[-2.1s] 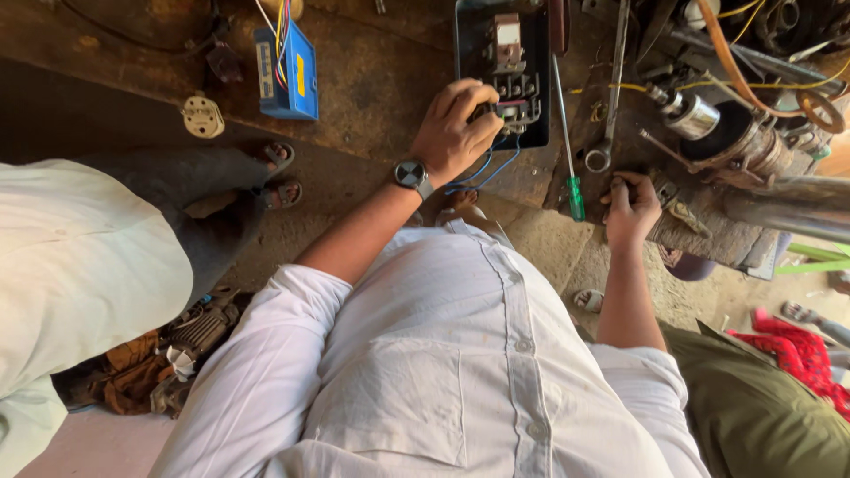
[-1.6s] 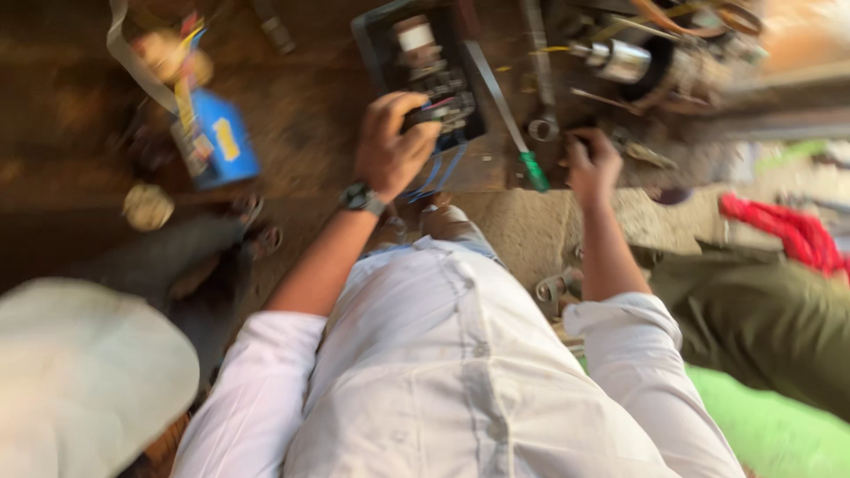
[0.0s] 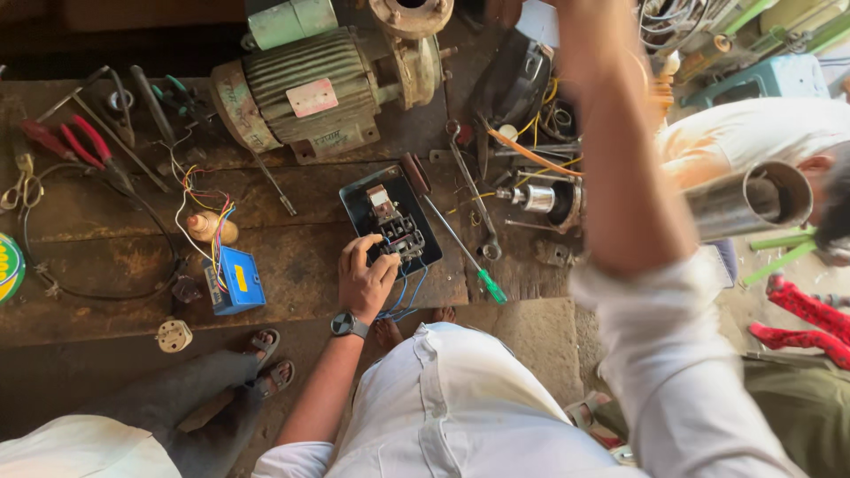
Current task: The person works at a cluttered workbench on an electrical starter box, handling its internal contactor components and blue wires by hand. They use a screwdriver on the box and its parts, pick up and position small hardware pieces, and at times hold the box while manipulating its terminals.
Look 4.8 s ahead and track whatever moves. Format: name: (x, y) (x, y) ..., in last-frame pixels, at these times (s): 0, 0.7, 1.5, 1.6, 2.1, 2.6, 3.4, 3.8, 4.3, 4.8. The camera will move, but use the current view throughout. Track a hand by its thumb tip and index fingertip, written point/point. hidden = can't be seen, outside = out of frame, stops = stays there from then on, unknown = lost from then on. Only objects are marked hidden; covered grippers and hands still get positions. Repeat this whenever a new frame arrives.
left hand: (394, 260)/(393, 258) (408, 258)/(409, 255) (413, 261)/(414, 262) (415, 263)/(414, 263) (419, 260)/(418, 258) (413, 260)/(411, 258) (394, 265)/(388, 254) stops
right hand: outside (533, 267)/(527, 268) (539, 274)/(539, 274) (539, 275)/(539, 274) (536, 268)/(536, 269) (532, 266)/(532, 267) (521, 258)/(520, 260) stops

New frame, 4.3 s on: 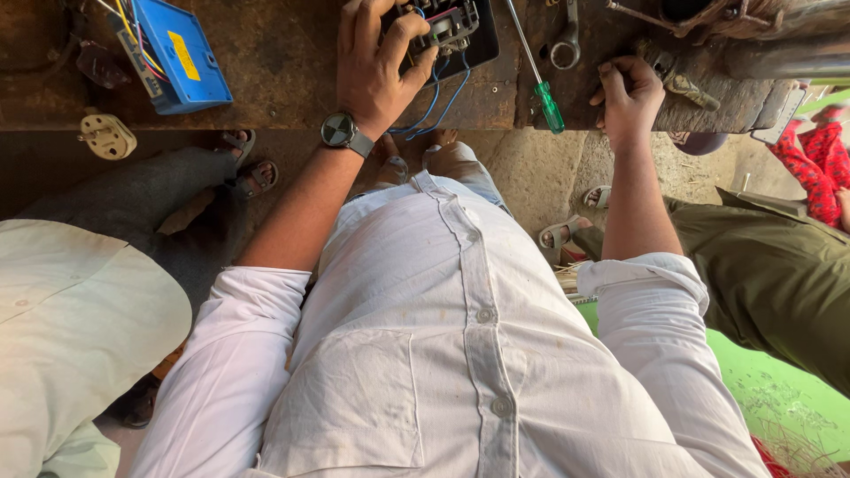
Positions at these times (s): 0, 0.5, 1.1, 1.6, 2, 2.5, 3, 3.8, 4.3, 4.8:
left hand: (427, 49)/(420, 27) (424, 56)/(418, 33) (429, 47)/(428, 41) (434, 44)/(421, 46) (436, 39)/(435, 27) (434, 41)/(434, 29) (432, 45)/(431, 9) (416, 51)/(408, 18) (402, 41)/(396, 6) (412, 38)/outside
right hand: (606, 61)/(603, 63) (606, 58)/(603, 62) (606, 52)/(602, 56) (606, 53)/(601, 57) (607, 51)/(602, 53) (607, 49)/(601, 54) (607, 53)/(602, 57) (595, 61)/(595, 62) (585, 55)/(585, 58) (594, 53)/(591, 56)

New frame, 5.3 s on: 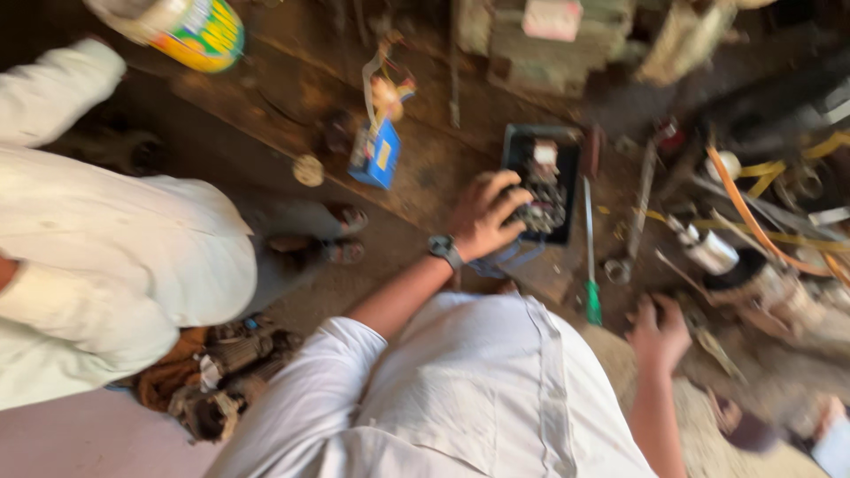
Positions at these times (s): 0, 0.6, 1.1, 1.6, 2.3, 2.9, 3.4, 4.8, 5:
left hand: (520, 222)/(525, 196) (535, 242)/(536, 236) (533, 239)/(537, 241) (523, 246)/(532, 250) (507, 237)/(501, 240) (508, 229)/(505, 231) (508, 226)/(501, 228) (491, 229)/(503, 227) (485, 230)/(503, 218)
right hand: (644, 297)/(646, 295) (657, 311)/(659, 313) (654, 318)/(655, 318) (645, 329)/(648, 322) (637, 322)/(642, 317) (627, 311)/(632, 307) stops

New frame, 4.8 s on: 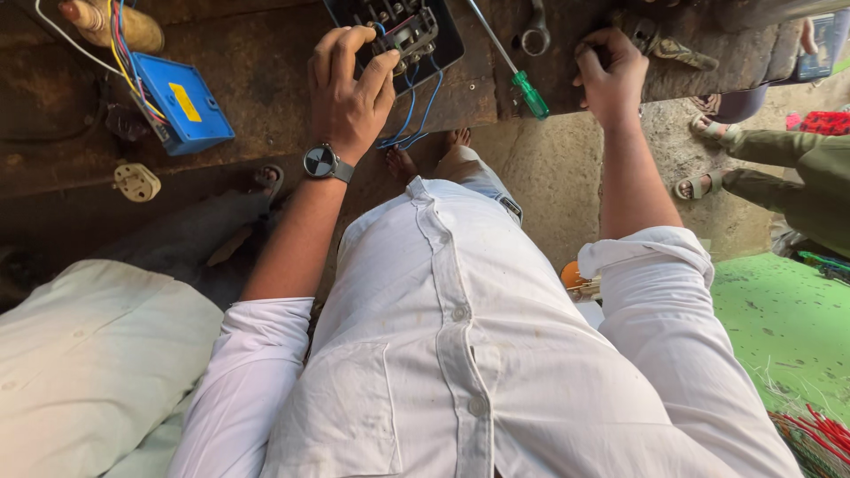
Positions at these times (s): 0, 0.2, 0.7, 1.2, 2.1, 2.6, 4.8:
left hand: (384, 69)/(393, 55) (378, 75)/(384, 44) (399, 108)/(387, 90) (411, 90)/(407, 70) (431, 91)/(426, 71) (435, 104)/(428, 88) unknown
right hand: (585, 47)/(582, 47) (586, 46)/(583, 46) (592, 47)/(588, 45) (603, 33)/(603, 27) (616, 41)/(614, 36) (613, 61)/(618, 47) (672, 443)/(681, 438)

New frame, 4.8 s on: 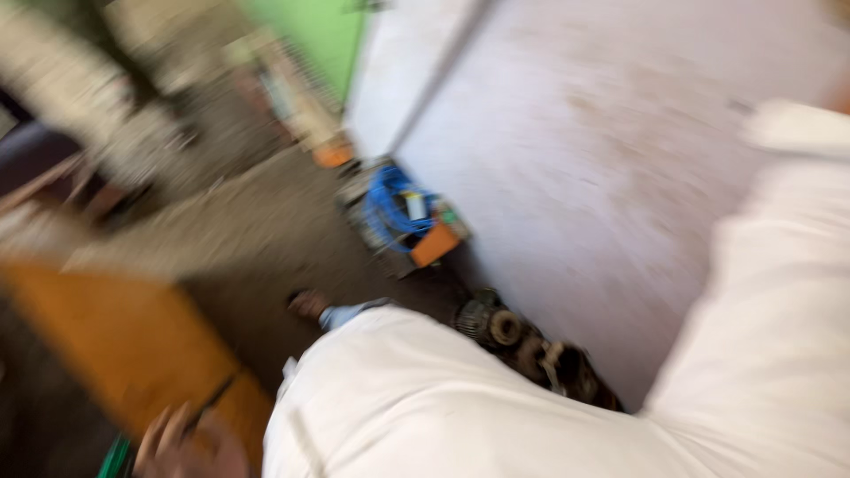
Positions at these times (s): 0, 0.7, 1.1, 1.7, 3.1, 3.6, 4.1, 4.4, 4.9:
right hand: (311, 240)/(301, 237) (119, 263)/(85, 257) outside outside outside outside outside outside outside

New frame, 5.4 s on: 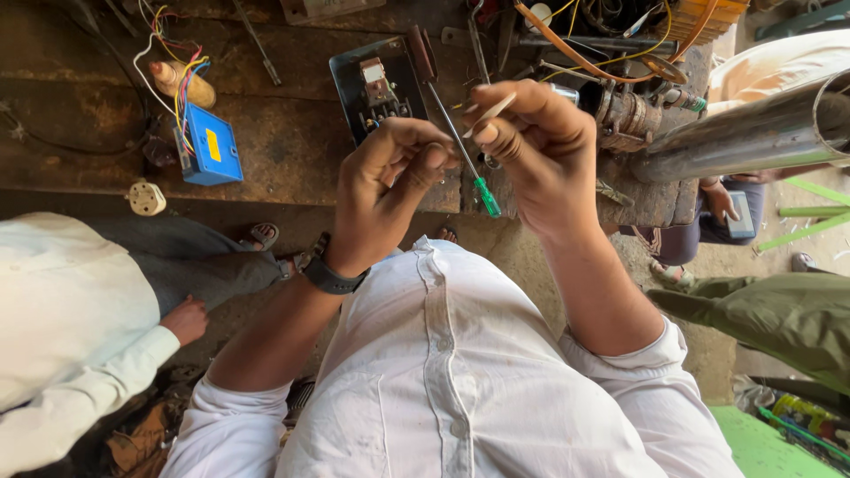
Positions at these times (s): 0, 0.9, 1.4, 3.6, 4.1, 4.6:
small thin white strip: (491, 113) (484, 139) (489, 140) (469, 154) (499, 181) (529, 207)
left hand: (440, 155)/(443, 141) (396, 52)/(511, 9) (397, 55)/(519, 8) unknown
right hand: (482, 131)/(483, 100) (504, 136)/(513, 128) (490, 140)/(498, 135) (450, 141)/(453, 140) unknown

